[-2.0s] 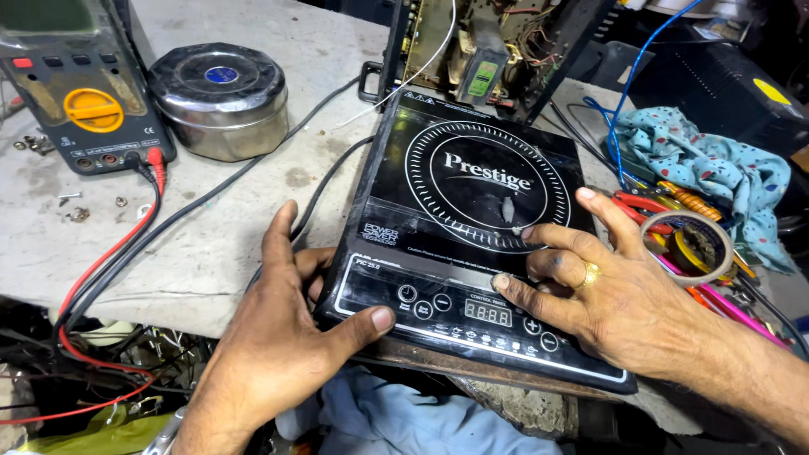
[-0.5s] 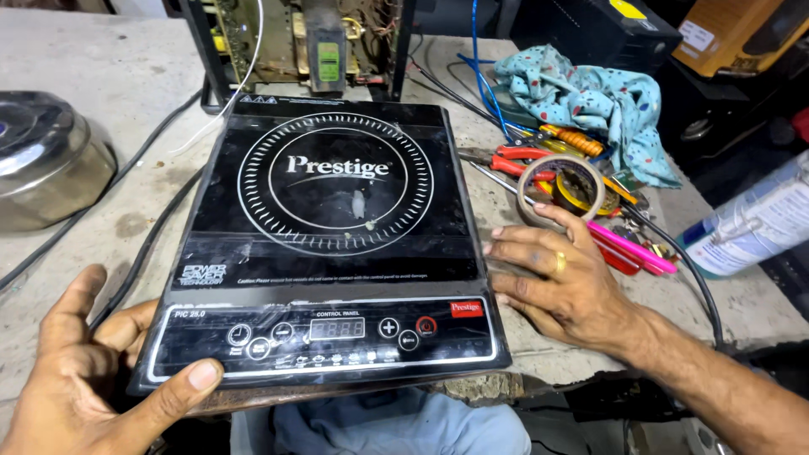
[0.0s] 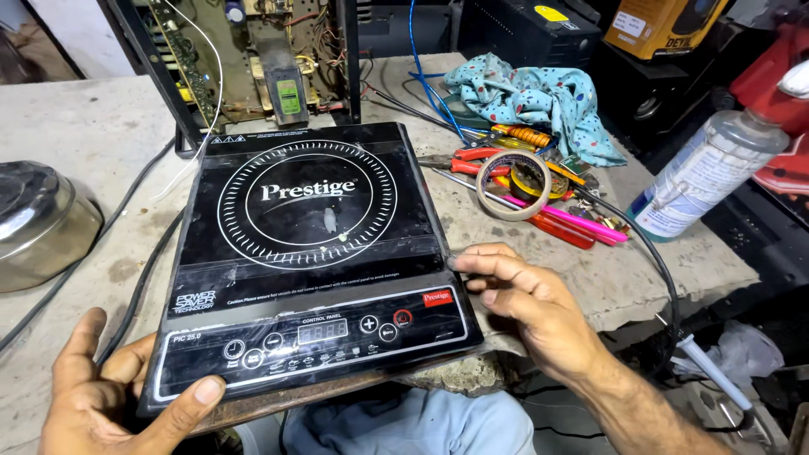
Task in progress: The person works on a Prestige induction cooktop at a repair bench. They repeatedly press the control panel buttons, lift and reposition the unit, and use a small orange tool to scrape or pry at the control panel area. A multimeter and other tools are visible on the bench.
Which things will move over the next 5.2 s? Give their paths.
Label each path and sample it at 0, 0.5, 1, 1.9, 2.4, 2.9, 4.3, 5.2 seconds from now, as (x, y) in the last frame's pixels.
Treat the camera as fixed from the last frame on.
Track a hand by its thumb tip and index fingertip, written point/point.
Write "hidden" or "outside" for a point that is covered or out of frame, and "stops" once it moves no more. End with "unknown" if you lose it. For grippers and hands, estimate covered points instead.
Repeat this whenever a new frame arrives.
left hand: (206, 376)/(80, 326) (225, 382)/(116, 323) (234, 379)/(121, 321) (237, 379)/(118, 323) (236, 382)/(112, 323) (235, 382)/(127, 322) (236, 387)/(122, 323) (146, 315)/(53, 246)
right hand: (494, 300)/(463, 272) (488, 304)/(461, 269) (512, 292)/(482, 257) (486, 311)/(455, 262) (515, 309)/(472, 253) (486, 331)/(495, 255) (467, 360)/(486, 270) (581, 284)/(576, 249)

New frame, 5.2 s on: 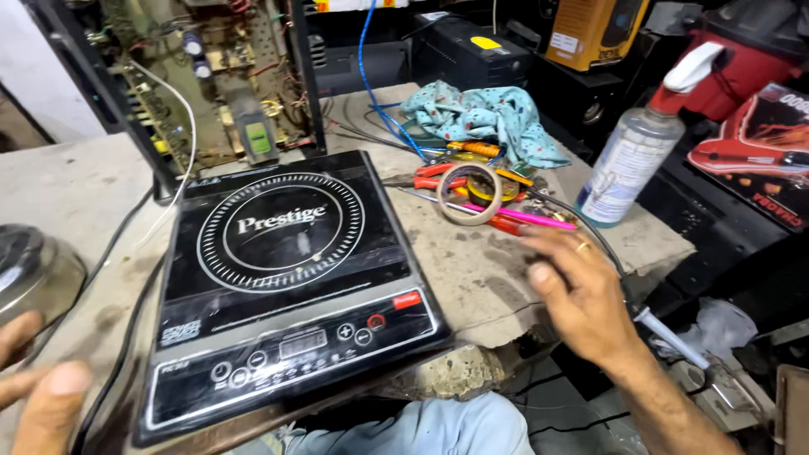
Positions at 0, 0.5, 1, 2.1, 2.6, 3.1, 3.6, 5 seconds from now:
small orange blade tool: hidden hidden hidden (205, 334) (175, 327) (216, 311) (192, 342) (193, 336)
right hand: (536, 270)/(529, 240) (564, 262)/(557, 235) (534, 184)/(532, 177) (221, 317)/(213, 312) (220, 324)/(212, 299) (234, 312)/(227, 299) (216, 337)/(216, 323) (220, 327)/(223, 315)

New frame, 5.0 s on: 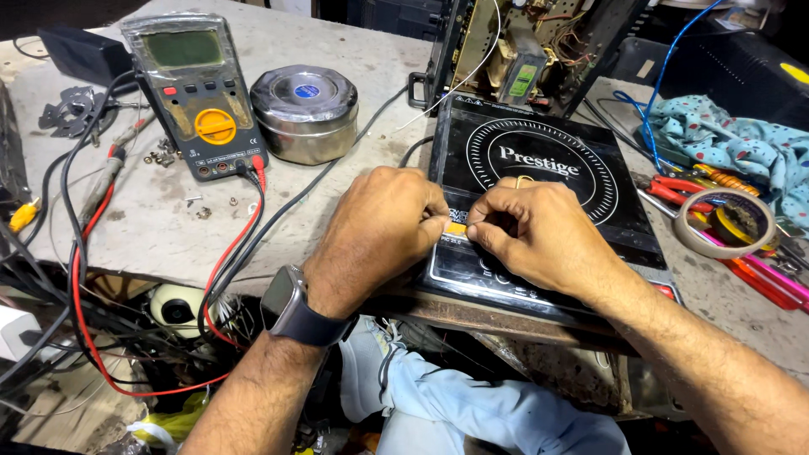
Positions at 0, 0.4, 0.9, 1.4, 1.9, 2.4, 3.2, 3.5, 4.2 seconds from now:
small orange blade tool: (456, 229) (455, 226) (454, 224) (453, 203) (481, 233) (487, 243) (487, 236) stops
left hand: (444, 221)/(436, 219) (437, 215)/(427, 218) (436, 215)/(430, 208) (436, 196)/(431, 189) (476, 220)/(472, 215) (480, 239)/(467, 235) (467, 231)/(465, 222) (473, 229)/(472, 216) (469, 234)/(482, 220)
right hand: (474, 232)/(478, 223) (470, 228)/(473, 219) (474, 223)/(478, 220) (470, 203)/(474, 202) (492, 233)/(497, 230) (501, 244)/(505, 240) (500, 241)/(510, 230) (495, 237)/(511, 230) (497, 231)/(502, 222)

